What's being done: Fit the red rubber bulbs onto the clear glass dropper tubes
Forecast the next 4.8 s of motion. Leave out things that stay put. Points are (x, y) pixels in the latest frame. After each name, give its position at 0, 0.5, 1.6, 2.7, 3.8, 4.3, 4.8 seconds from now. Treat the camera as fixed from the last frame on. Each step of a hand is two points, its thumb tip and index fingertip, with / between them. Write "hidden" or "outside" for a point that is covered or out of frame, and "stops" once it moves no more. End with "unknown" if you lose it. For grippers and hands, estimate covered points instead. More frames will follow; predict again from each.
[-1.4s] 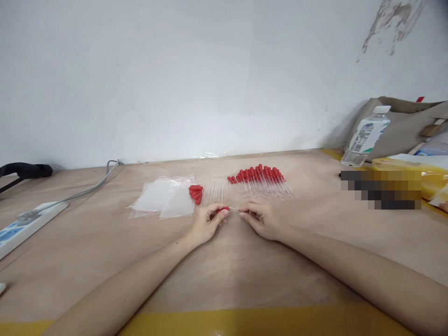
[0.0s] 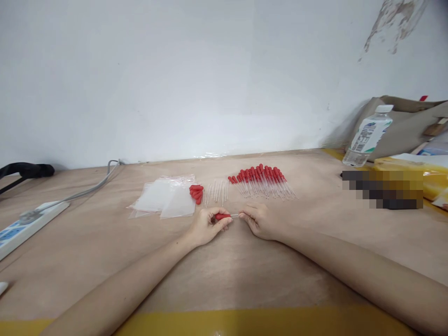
red rubber bulb: hidden hidden hidden (199, 198) (215, 202) (220, 204) (222, 209)
clear glass dropper tube: hidden hidden hidden (240, 200) (244, 201) (236, 205) (235, 210)
left hand: (231, 220)/(231, 220) (232, 219)/(231, 216) (226, 217)/(226, 216) (205, 196)/(204, 197) (220, 204)/(214, 196) (223, 206)/(221, 200) (225, 212)/(228, 211)
right hand: (242, 215)/(240, 220) (240, 212)/(243, 223) (239, 183)/(243, 186) (239, 204)/(242, 206) (248, 201)/(247, 202) (242, 209)/(237, 207) (241, 212)/(234, 214)

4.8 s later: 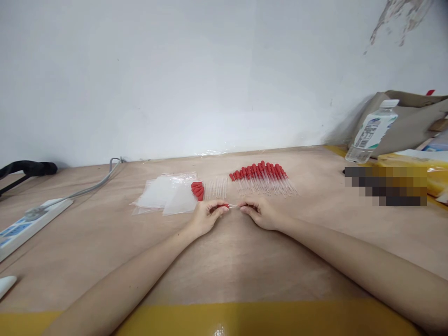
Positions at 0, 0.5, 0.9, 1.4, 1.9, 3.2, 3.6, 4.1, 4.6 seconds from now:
clear glass dropper tube: (237, 206) (239, 207) (238, 209) (238, 210) (248, 187) hidden hidden hidden hidden
red rubber bulb: hidden hidden hidden hidden hidden (194, 190) (196, 189) (223, 210) (225, 203)
clear glass dropper tube: hidden hidden hidden hidden hidden (250, 201) (247, 202) (246, 195) (240, 202)
left hand: (227, 209)/(230, 208) (229, 212)/(230, 208) (231, 214)/(231, 212) (230, 213)/(233, 209) (229, 211)/(231, 213) (199, 190)/(195, 193) (202, 191)/(199, 195) (227, 212)/(228, 208) (228, 206)/(228, 205)
right hand: (243, 208)/(236, 211) (246, 209)/(240, 207) (243, 209)/(239, 212) (242, 209)/(242, 213) (246, 181)/(247, 186) (252, 206)/(252, 207) (252, 203)/(254, 205) (253, 199)/(247, 195) (246, 207)/(240, 206)

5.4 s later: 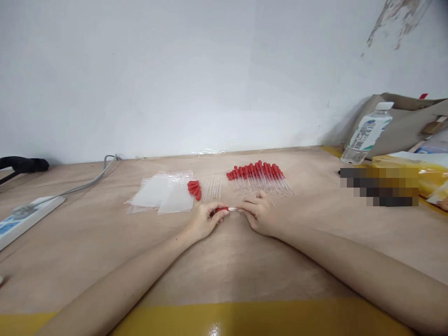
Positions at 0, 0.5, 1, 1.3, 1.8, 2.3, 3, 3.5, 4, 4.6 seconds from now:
clear glass dropper tube: (236, 209) (237, 210) (236, 210) (237, 210) (238, 210) (255, 187) hidden hidden hidden hidden
red rubber bulb: hidden hidden hidden hidden hidden hidden hidden (191, 195) (219, 209) (221, 203)
clear glass dropper tube: hidden hidden hidden hidden hidden hidden (220, 190) (242, 202) (244, 202) (236, 204)
left hand: (228, 212)/(228, 212) (229, 215)/(229, 212) (228, 215)/(229, 211) (228, 213)/(227, 211) (229, 211)/(226, 215) (226, 215)/(227, 208) (225, 215)/(226, 212) (202, 196)/(195, 199) (216, 210)/(213, 210) (224, 206)/(225, 205)
right hand: (243, 208)/(236, 209) (244, 209)/(243, 212) (237, 209)/(241, 217) (240, 210)/(242, 214) (243, 210)/(245, 215) (249, 180)/(253, 188) (221, 186)/(227, 187) (242, 203)/(244, 204) (251, 202)/(250, 205) (245, 207)/(237, 204)

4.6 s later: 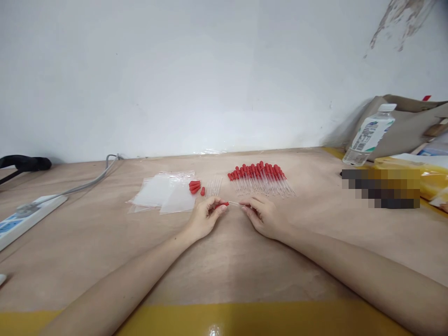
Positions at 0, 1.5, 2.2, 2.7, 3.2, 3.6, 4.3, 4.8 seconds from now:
red rubber bulb: (223, 203) (223, 217) (231, 213) (255, 170) hidden hidden hidden hidden
clear glass dropper tube: (238, 204) (238, 216) (247, 214) hidden hidden hidden hidden hidden
red rubber bulb: (203, 191) (203, 191) (203, 191) (203, 191) (203, 191) (197, 192) (224, 212) (223, 206)
clear glass dropper tube: hidden hidden hidden hidden hidden (219, 189) (251, 205) (247, 201)
left hand: (226, 206)/(226, 206) (230, 220)/(232, 217) (227, 217)/(228, 203) (230, 224)/(238, 211) (230, 222)/(236, 212) (202, 191)/(199, 192) (223, 214)/(224, 211) (226, 207)/(227, 207)
right hand: (247, 207)/(239, 205) (241, 214)/(240, 219) (249, 211)/(249, 217) (253, 173)/(257, 181) (230, 180)/(235, 183) (220, 186)/(223, 187) (256, 205)/(255, 205) (252, 203)/(252, 205)

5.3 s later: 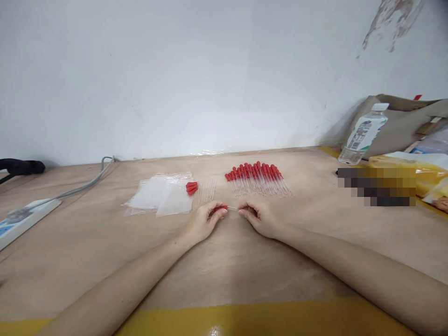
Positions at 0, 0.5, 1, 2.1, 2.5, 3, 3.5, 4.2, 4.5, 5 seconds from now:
red rubber bulb: (221, 207) (225, 213) (221, 211) (229, 207) (243, 172) hidden hidden hidden hidden hidden
clear glass dropper tube: (237, 209) (237, 213) (237, 209) (245, 210) (248, 187) hidden hidden hidden hidden hidden
clear glass dropper tube: hidden hidden hidden hidden hidden hidden (216, 191) (245, 204) stops
small heap of red rubber bulbs: (192, 188) (192, 188) (192, 188) (192, 188) (192, 188) (192, 188) (192, 188) (195, 186) (205, 185) (204, 186)
clear plastic zip bag: (174, 197) (174, 197) (174, 197) (174, 197) (174, 197) (174, 197) (174, 197) (177, 193) (184, 191) (184, 190)
left hand: (225, 211)/(227, 210) (227, 215)/(229, 216) (225, 214)/(229, 211) (223, 211)/(224, 203) (233, 231)/(239, 216) (233, 229)/(240, 215) (221, 211)/(222, 216) (205, 192)/(204, 183) (215, 188)/(213, 179) (204, 184)/(203, 187)
right hand: (242, 211)/(239, 213) (242, 212)/(237, 216) (245, 210)/(240, 211) (247, 210)/(243, 214) (242, 176)/(246, 182) (232, 178)/(238, 182) (216, 188)/(221, 189) (248, 205)/(249, 207) stops

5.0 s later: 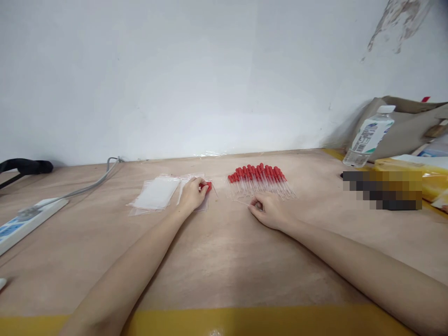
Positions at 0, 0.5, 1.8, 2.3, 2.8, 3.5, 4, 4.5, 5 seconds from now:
red rubber bulb: (203, 186) (200, 183) (225, 211) (223, 205) (226, 212) (224, 211) (223, 213) (228, 211) (244, 172)
clear glass dropper tube: (249, 205) (246, 202) (239, 211) (239, 206) (239, 211) (239, 211) (238, 212) (243, 212) hidden
left hand: (207, 185)/(206, 188) (207, 183)/(205, 184) (229, 212)/(232, 213) (228, 209)/(230, 208) (230, 214)/(233, 214) (230, 215)/(231, 213) (231, 216)/(232, 214) (230, 213)/(231, 203) (229, 214)/(235, 211)
right hand: (253, 205)/(254, 209) (253, 202)/(253, 204) (246, 211)/(242, 215) (247, 208)/(243, 209) (246, 209)/(243, 212) (247, 210)/(245, 213) (241, 210)/(242, 216) (245, 209)/(247, 214) (239, 179)/(242, 185)

